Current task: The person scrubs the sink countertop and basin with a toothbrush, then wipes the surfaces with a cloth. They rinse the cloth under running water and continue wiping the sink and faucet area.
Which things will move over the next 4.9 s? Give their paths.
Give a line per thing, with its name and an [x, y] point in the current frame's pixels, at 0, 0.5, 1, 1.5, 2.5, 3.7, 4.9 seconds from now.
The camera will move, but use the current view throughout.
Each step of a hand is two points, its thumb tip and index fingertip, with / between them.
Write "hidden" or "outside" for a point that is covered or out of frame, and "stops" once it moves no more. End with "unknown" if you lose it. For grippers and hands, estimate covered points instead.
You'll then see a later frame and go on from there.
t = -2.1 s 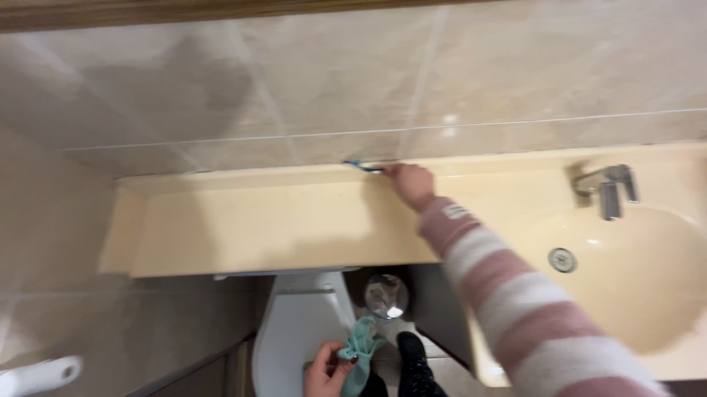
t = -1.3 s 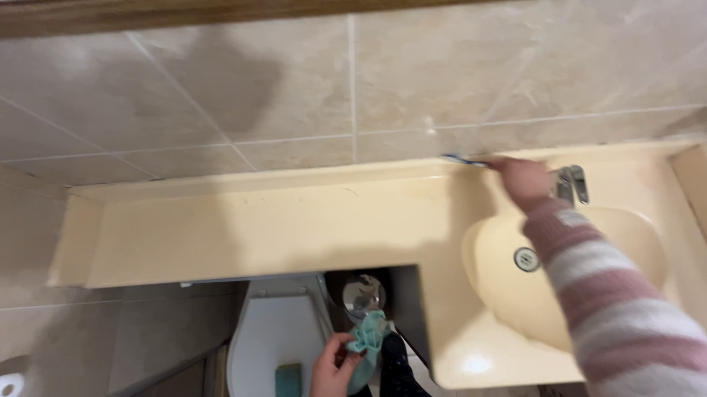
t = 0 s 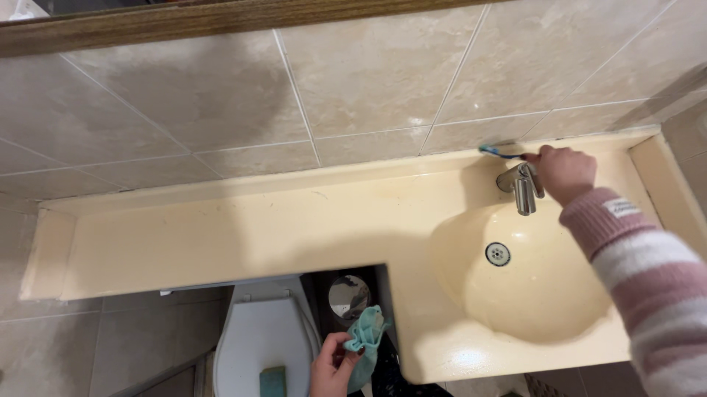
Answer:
blue toothbrush: [517, 157] [493, 163] [500, 167] [487, 166] [398, 174] [310, 177] [163, 186]
teal cleaning cloth: [366, 344] [368, 351] [382, 353] [373, 347] [336, 352] [250, 371] [218, 375]
left hand: [357, 348]/[351, 342] [362, 352]/[357, 347] [373, 354]/[371, 342] [364, 353]/[362, 347] [332, 355]/[328, 351] [245, 376]/[244, 373] [215, 386]/[215, 381]
right hand: [523, 158]/[540, 164] [493, 169]/[502, 169] [498, 171]/[507, 171] [483, 178]/[483, 171] [412, 177]/[423, 177] [313, 184]/[324, 182] [176, 185]/[190, 186]

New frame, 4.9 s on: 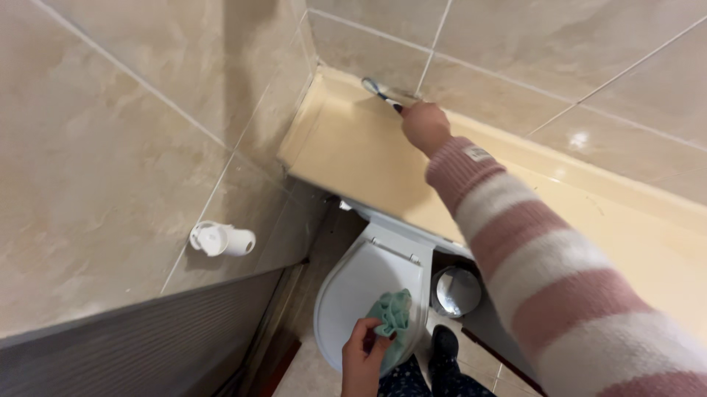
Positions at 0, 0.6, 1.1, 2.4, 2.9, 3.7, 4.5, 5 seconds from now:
blue toothbrush: [393, 105] [462, 132] [452, 121] [426, 109] [399, 94] [342, 75] [326, 139] [290, 127]
teal cleaning cloth: [391, 323] [382, 323] [378, 325] [387, 332] [378, 325] [378, 326] [369, 343] [353, 346]
left hand: [387, 333]/[384, 327] [383, 332]/[379, 326] [379, 334]/[375, 327] [386, 337]/[384, 330] [375, 336]/[371, 328] [374, 339]/[371, 329] [368, 354]/[363, 343] [349, 364]/[344, 353]
right hand: [409, 111]/[416, 118] [471, 151]/[475, 156] [450, 134]/[461, 142] [423, 121]/[429, 127] [407, 110]/[412, 115] [347, 89]/[358, 93] [324, 164]/[328, 161] [302, 141]/[294, 132]

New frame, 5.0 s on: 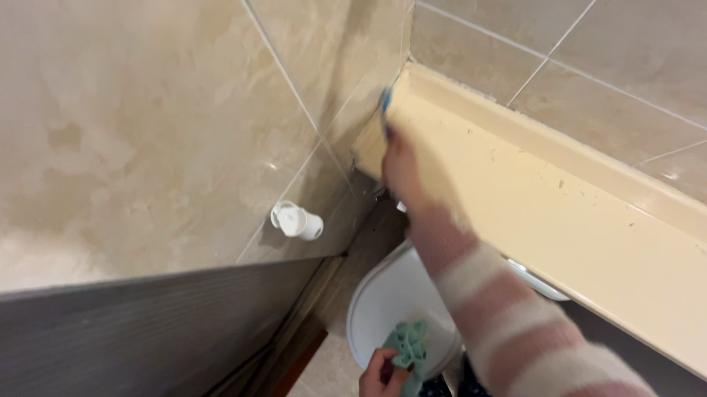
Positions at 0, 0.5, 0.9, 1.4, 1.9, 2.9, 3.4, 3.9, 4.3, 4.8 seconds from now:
blue toothbrush: [386, 119] [397, 109] [395, 98] [353, 205] [387, 176] [388, 170] [379, 159] [394, 172] [450, 276] [477, 271]
teal cleaning cloth: [409, 352] [416, 340] [423, 342] [420, 338] [417, 345] [419, 349] [421, 347] [412, 342] [422, 280] [456, 306]
left hand: [402, 369]/[398, 357] [409, 360]/[405, 349] [411, 359]/[407, 350] [418, 353]/[413, 341] [418, 354]/[411, 346] [418, 355]/[414, 347] [416, 356]/[413, 344] [410, 348]/[405, 340] [409, 266]/[404, 255] [363, 146]/[361, 144]
right hand: [396, 135]/[388, 124] [405, 131]/[392, 131] [407, 119]/[393, 107] [378, 206]/[369, 194] [394, 195]/[393, 179] [400, 171]/[393, 161] [387, 164]/[385, 163] [407, 186]/[398, 177] [434, 270]/[431, 269] [471, 295]/[472, 298]

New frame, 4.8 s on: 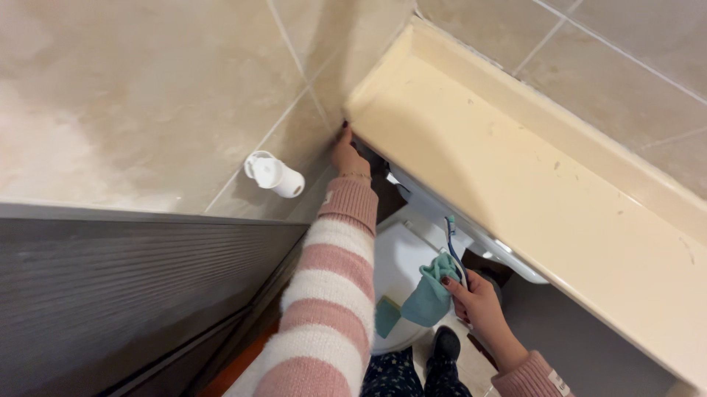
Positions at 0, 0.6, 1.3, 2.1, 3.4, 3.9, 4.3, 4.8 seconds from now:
blue toothbrush: [455, 256] [464, 259] [369, 183] [354, 138] [400, 113] [405, 60] [493, 91] [422, 57]
teal cleaning cloth: [432, 290] [441, 288] [367, 305] [353, 325] [376, 319] [385, 169] [374, 154] [376, 151]
left hand: [348, 124]/[347, 122] [333, 116]/[337, 110] [365, 266]/[367, 265] [357, 292]/[360, 294] [372, 285]/[365, 279] [389, 171]/[375, 151] [389, 150]/[392, 137] [390, 150]/[392, 135]
right hand: [447, 279]/[448, 283] [453, 282]/[453, 285] [388, 202]/[381, 185] [380, 143]/[390, 146] [404, 133]/[405, 112] [423, 106]/[411, 73] [510, 138]/[496, 101] [435, 94]/[426, 64]

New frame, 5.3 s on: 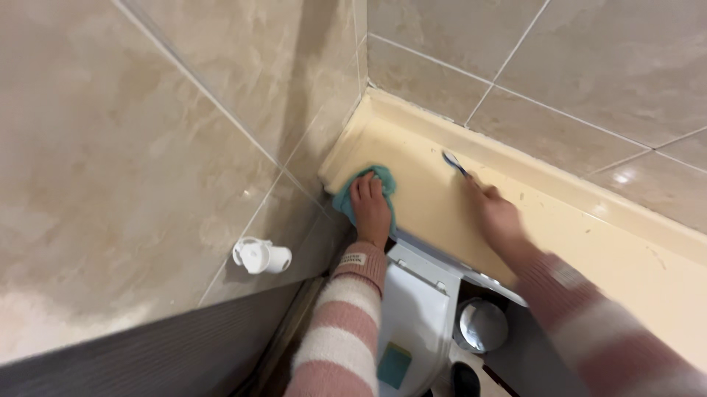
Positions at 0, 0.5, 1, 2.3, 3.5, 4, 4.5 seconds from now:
blue toothbrush: [465, 174] [435, 198] [689, 394] outside stops
teal cleaning cloth: [366, 195] [367, 227] [440, 349] outside outside outside outside
left hand: [379, 190]/[380, 181] [368, 246]/[363, 232] [433, 326]/[426, 313] outside outside outside outside
right hand: [481, 199]/[469, 174] [457, 229]/[442, 201] outside/[691, 391] outside outside outside outside

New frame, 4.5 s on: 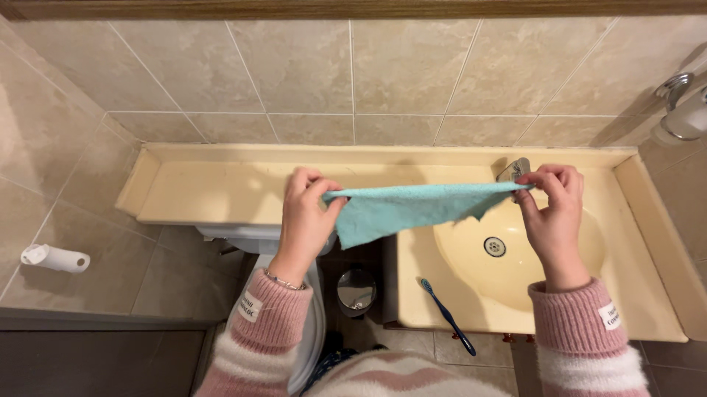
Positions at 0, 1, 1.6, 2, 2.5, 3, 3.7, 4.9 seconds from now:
teal cleaning cloth: [418, 208] [482, 205] [336, 198] [240, 191] [195, 218] [169, 274] [211, 233] [242, 200]
left hand: [342, 198]/[334, 186] [346, 329]/[355, 320] [305, 298]/[318, 293] [216, 298]/[230, 291] [216, 339]/[230, 331] [197, 322]/[210, 313] [189, 234]/[183, 232] [276, 331]/[278, 325]
right hand: [520, 189]/[525, 181] [465, 206]/[475, 189] [317, 200]/[321, 181] [223, 195]/[224, 179] [179, 230]/[174, 214] [174, 258]/[165, 252] [215, 206]/[204, 199] [227, 213]/[223, 194]

